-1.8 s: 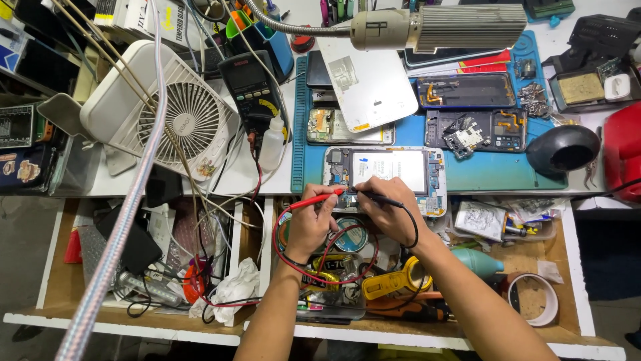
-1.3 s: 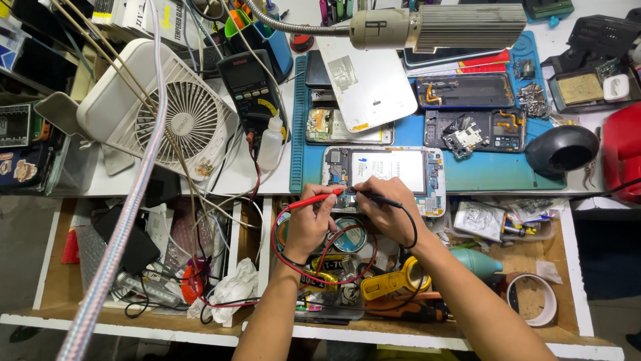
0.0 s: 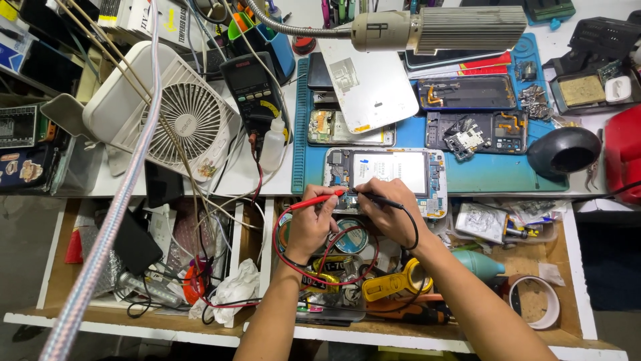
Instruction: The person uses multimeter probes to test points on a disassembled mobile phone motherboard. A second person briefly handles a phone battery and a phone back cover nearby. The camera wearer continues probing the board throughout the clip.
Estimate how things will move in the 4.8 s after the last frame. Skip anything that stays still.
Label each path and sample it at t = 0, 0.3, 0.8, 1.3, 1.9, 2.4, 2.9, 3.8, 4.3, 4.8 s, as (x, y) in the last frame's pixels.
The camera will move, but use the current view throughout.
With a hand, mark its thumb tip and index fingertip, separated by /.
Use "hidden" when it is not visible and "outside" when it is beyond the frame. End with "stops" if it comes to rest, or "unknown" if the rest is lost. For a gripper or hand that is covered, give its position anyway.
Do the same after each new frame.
left hand: (334, 197)/(333, 195) (333, 197)/(332, 195) (334, 196)/(332, 195) (333, 197)/(332, 196) (332, 197)/(331, 196) (333, 197)/(332, 195) (333, 197)/(331, 195) (210, 210)/(238, 202) (336, 197)/(333, 193) (333, 196)/(332, 193)

